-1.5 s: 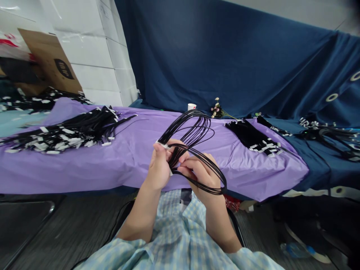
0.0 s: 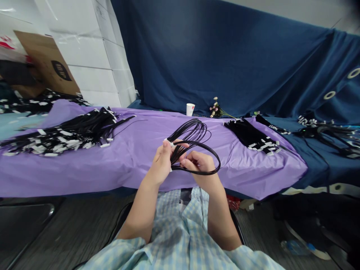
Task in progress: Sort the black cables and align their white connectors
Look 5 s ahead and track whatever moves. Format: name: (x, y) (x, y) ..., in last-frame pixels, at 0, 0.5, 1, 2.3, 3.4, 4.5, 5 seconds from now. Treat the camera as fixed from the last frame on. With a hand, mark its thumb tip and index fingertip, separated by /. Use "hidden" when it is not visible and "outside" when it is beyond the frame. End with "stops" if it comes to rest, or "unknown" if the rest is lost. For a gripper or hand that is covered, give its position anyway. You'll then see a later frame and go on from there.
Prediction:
bundle of black cables with white connectors: (190, 147) (190, 148) (187, 144) (189, 145) (190, 150) (197, 170) (196, 172)
left hand: (166, 139)/(187, 147) (165, 137)/(186, 147) (164, 135)/(182, 144) (162, 137)/(181, 145) (165, 138)/(183, 148) (186, 152)/(195, 174) (186, 155)/(195, 178)
right hand: (181, 161)/(185, 168) (181, 167)/(182, 167) (181, 162)/(180, 161) (193, 164)/(192, 165) (220, 161)/(217, 166) (213, 162)/(213, 166) (207, 165)/(208, 170)

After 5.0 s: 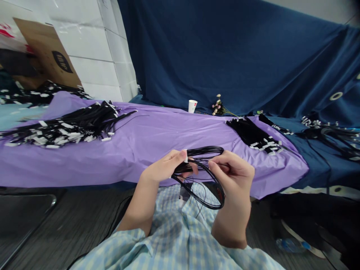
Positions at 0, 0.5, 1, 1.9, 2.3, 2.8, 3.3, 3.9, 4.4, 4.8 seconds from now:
bundle of black cables with white connectors: (198, 169) (197, 168) (196, 169) (196, 156) (191, 147) (193, 153) (197, 157) (197, 170) stops
left hand: (188, 150)/(197, 175) (187, 149)/(191, 175) (188, 149)/(197, 175) (180, 136)/(193, 156) (172, 132)/(185, 151) (174, 132)/(186, 152) (183, 141)/(193, 161) (191, 152)/(191, 172) (193, 154)/(187, 172) (192, 153)/(187, 175)
right hand: (209, 162)/(210, 167) (206, 159)/(205, 162) (204, 159)/(204, 162) (206, 157)/(223, 145) (199, 172)/(202, 167) (236, 179)/(230, 180) (288, 157)/(281, 154) (206, 165)/(202, 165) (203, 165)/(199, 166) (199, 162)/(196, 164)

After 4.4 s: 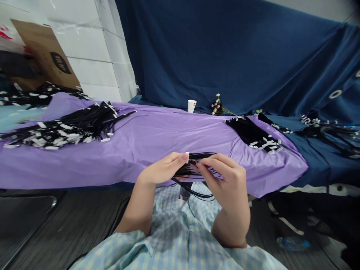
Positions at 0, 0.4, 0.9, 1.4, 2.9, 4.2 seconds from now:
bundle of black cables with white connectors: (195, 170) (193, 170) (193, 156) (199, 156) (195, 133) (196, 133)
left hand: (192, 154)/(187, 171) (191, 153)/(187, 175) (178, 141)/(190, 161) (180, 139)/(194, 160) (181, 119)/(189, 135) (173, 116)/(187, 135)
right hand: (202, 165)/(198, 166) (198, 161)/(195, 164) (209, 156)/(215, 148) (213, 142)/(206, 145) (191, 142)/(188, 145) (188, 145)/(187, 145)

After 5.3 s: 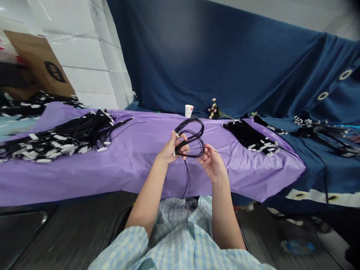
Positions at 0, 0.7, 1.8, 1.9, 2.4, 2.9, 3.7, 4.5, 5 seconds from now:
bundle of black cables with white connectors: (190, 138) (194, 151) (192, 160) (192, 160) (192, 161) (191, 161) (190, 163) (191, 155) (188, 148)
left hand: (174, 130)/(186, 140) (179, 140)/(194, 147) (182, 148)/(189, 158) (182, 149)/(191, 157) (182, 149)/(188, 160) (181, 148)/(185, 160) (181, 150)/(186, 161) (177, 142)/(188, 149) (168, 138)/(185, 143)
right hand: (210, 149)/(205, 145) (226, 149)/(226, 143) (202, 154)/(202, 155) (201, 154)/(202, 156) (201, 155)/(202, 155) (201, 154)/(201, 155) (192, 155)/(190, 156) (198, 158)/(204, 156) (182, 167)/(182, 165)

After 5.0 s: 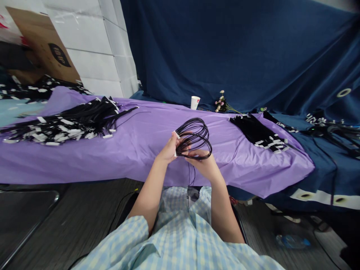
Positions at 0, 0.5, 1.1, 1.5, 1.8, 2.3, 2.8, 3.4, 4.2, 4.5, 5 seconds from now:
bundle of black cables with white connectors: (193, 139) (192, 137) (192, 137) (192, 136) (190, 135) (192, 136) (193, 139) (195, 142) (196, 147) (198, 151) (198, 151)
left hand: (174, 128)/(190, 134) (170, 127)/(189, 137) (170, 127)/(189, 140) (170, 127)/(189, 139) (169, 126)/(189, 134) (170, 128)/(189, 133) (173, 129)/(190, 137) (178, 130)/(192, 137) (184, 135)/(196, 143) (186, 136)/(196, 146) (186, 137)/(195, 146)
right hand: (186, 158)/(186, 156) (189, 155)/(186, 155) (189, 155)/(187, 153) (188, 154)/(186, 153) (190, 154)/(188, 152) (202, 151)/(203, 151) (221, 150)/(216, 146) (227, 142)/(223, 142) (205, 146)/(205, 149) (221, 141)/(218, 141) (242, 142)/(240, 140)

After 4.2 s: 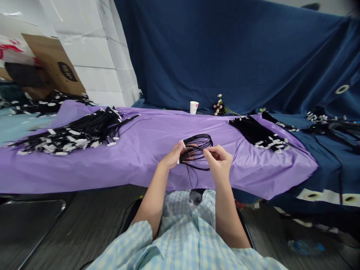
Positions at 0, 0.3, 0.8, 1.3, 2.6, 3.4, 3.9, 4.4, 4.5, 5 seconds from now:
left hand: (183, 140)/(196, 147) (185, 140)/(196, 149) (185, 141)/(195, 150) (187, 142)/(188, 153) (184, 141)/(196, 149) (185, 141)/(194, 149) (185, 142)/(190, 151) (186, 142)/(189, 152) (186, 142)/(188, 152) (186, 143)/(192, 156)
right hand: (204, 150)/(204, 152) (218, 144)/(215, 144) (237, 144)/(236, 142) (202, 151)/(198, 151) (241, 146)/(242, 146) (200, 150)/(197, 148) (199, 149)/(196, 149) (200, 149)/(195, 148) (200, 149)/(197, 145) (200, 151)/(204, 150)

